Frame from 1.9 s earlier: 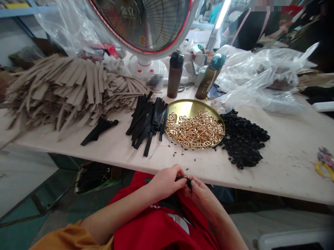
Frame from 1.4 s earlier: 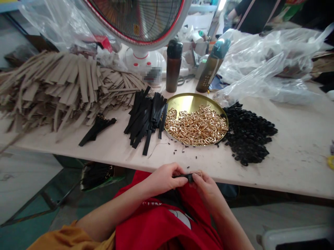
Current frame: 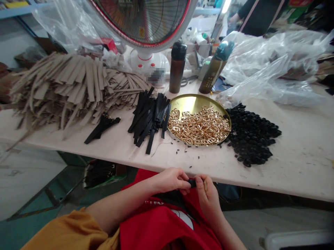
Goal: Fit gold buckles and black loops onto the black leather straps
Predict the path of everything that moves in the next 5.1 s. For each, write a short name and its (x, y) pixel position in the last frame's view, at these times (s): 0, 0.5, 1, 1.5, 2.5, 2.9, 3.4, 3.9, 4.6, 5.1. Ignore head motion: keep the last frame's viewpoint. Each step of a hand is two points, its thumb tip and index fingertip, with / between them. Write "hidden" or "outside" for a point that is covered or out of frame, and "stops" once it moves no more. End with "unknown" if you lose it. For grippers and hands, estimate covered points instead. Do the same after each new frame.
black leather strap with gold buckle: (192, 183) (195, 168) (179, 157) stops
black leather strap: hidden hidden hidden (166, 130) (180, 172) (178, 179) (189, 162) (196, 170) (190, 155) (188, 159)
small black loop: hidden hidden hidden hidden (234, 143) (225, 141) (202, 160) (201, 168) hidden hidden
left hand: (191, 187)/(191, 187) (194, 169)/(195, 162) (170, 134)/(166, 130) (160, 128)/(159, 130) (195, 162)/(199, 159) (191, 171)/(198, 167) (192, 165)/(194, 170) (193, 170)/(192, 180) (189, 159)/(192, 158) (186, 162)/(188, 165)
right hand: (196, 179)/(194, 180) (202, 166)/(197, 164) (204, 161)/(206, 154) (209, 160)/(214, 150) (234, 144)/(237, 145) (226, 148)/(224, 141) (207, 158)/(205, 158) (203, 167)/(202, 165) (205, 152)/(202, 150) (216, 138)/(211, 139)

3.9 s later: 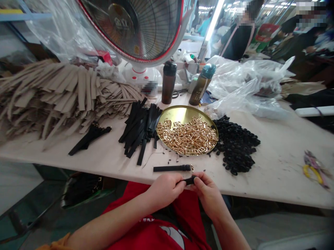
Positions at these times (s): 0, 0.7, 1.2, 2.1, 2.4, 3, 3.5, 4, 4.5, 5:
black leather strap: (187, 181) (181, 167) (179, 170) (177, 172) (177, 170) (180, 178) (186, 187) stops
gold buckle: hidden hidden hidden (183, 177) (183, 176) (191, 172) (184, 190) (183, 186) (185, 187) (185, 191)
left hand: (184, 182)/(183, 192) (180, 170)/(183, 169) (177, 174)/(179, 177) (180, 177)/(180, 179) (180, 176)/(181, 177) (178, 178)/(179, 185) (184, 191)/(183, 196) (185, 191)/(183, 196) stops
right hand: (193, 179)/(193, 176) (196, 162)/(193, 161) (205, 148)/(201, 150) (181, 182)/(184, 179) (184, 179)/(182, 172) (193, 175)/(193, 170) (189, 185)/(188, 189) (188, 188)/(188, 191) (189, 186)/(188, 189) (191, 186)/(188, 188)

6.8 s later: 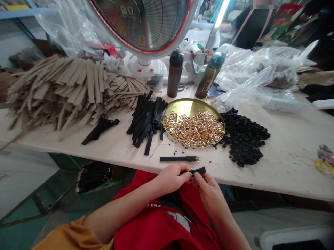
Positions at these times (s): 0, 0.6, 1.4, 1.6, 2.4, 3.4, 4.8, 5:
small black loop: hidden hidden (239, 161) (237, 163) (220, 163) (198, 166) hidden hidden
left hand: (191, 175)/(191, 180) (195, 175)/(192, 175) (195, 176)/(195, 179) (193, 177)/(192, 181) (196, 172)/(197, 176) (190, 168)/(193, 170) (188, 177)/(192, 169) (187, 178)/(189, 171)
right hand: (195, 173)/(192, 173) (198, 176)/(194, 176) (240, 165)/(238, 163) (238, 165)/(239, 166) (219, 164)/(220, 165) (202, 167)/(201, 166) (195, 174)/(194, 171) (200, 176)/(193, 177)

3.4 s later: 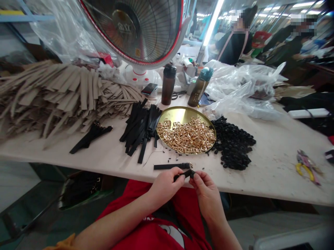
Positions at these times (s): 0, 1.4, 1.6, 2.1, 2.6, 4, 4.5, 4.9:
black leather strap: (183, 175) (186, 183) (185, 185) (183, 199) (178, 192) (177, 210) (177, 210) (177, 216)
gold buckle: hidden (184, 182) (181, 184) (187, 200) (193, 189) (192, 211) (192, 210) (190, 216)
left hand: (184, 176)/(187, 178) (182, 186)/(186, 178) (182, 187)/(183, 180) (182, 199)/(180, 193) (177, 199)/(177, 195) (177, 215)/(177, 210) (177, 215)/(173, 220) (177, 224)/(173, 227)
right hand: (195, 175)/(195, 173) (189, 182)/(188, 179) (194, 184)/(188, 186) (187, 197)/(181, 201) (190, 189)/(189, 192) (181, 206)/(182, 209) (182, 205)/(182, 208) (181, 210)/(182, 213)

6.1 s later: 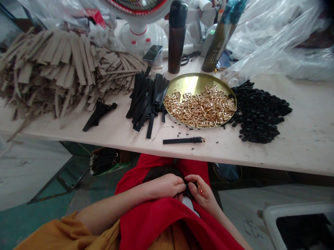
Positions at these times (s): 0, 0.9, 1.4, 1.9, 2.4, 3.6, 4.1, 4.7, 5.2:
black leather strap: (187, 186) (187, 184) (188, 139) (181, 138) stops
black leather strap: hidden hidden hidden (157, 106) (186, 154) (186, 160) (193, 151) (191, 162) (193, 160)
gold buckle: (199, 189) (197, 189) (202, 139) stops
small black loop: hidden hidden hidden hidden hidden (210, 144) (205, 149) (193, 161) hidden
left hand: (186, 188)/(182, 199) (186, 191)/(183, 201) (189, 132)/(187, 133) (156, 113)/(158, 106) (189, 152)/(190, 149) (197, 151)/(203, 156) (192, 155)/(193, 162) (191, 163)/(191, 170) (191, 161)/(191, 169)
right hand: (190, 183)/(187, 180) (191, 184)/(184, 180) (205, 135)/(204, 133) (206, 138)/(205, 136) (177, 170)/(173, 174) (215, 143)/(210, 139) (208, 148)/(206, 144) (197, 162)/(194, 158) (200, 157)/(200, 154)

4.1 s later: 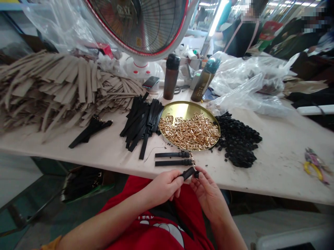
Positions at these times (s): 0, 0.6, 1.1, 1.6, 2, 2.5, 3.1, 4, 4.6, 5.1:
black leather strap: (185, 176) (184, 188) (186, 185) (185, 169) (174, 158) (177, 166) (175, 174) (181, 180) (181, 184) (180, 186)
gold buckle: hidden hidden hidden hidden (198, 136) (184, 172) (184, 179) (182, 178) (179, 185) (176, 186)
small black loop: (197, 174) (186, 187) hidden hidden hidden hidden hidden hidden hidden hidden
left hand: (184, 180)/(185, 188) (184, 189)/(184, 197) (184, 187)/(184, 195) (180, 168)/(182, 163) (173, 161)/(174, 162) (183, 171)/(182, 172) (179, 180)/(181, 176) (181, 183)/(182, 189) (181, 188)/(179, 196) (180, 189)/(176, 191)
right hand: (200, 174)/(197, 168) (189, 188)/(186, 184) (192, 183)/(192, 179) (187, 167)/(182, 168) (197, 135)/(197, 138) (184, 176)/(183, 174) (190, 177)/(185, 177) (186, 181)/(186, 181) (181, 188)/(178, 181) (179, 191)/(177, 185)

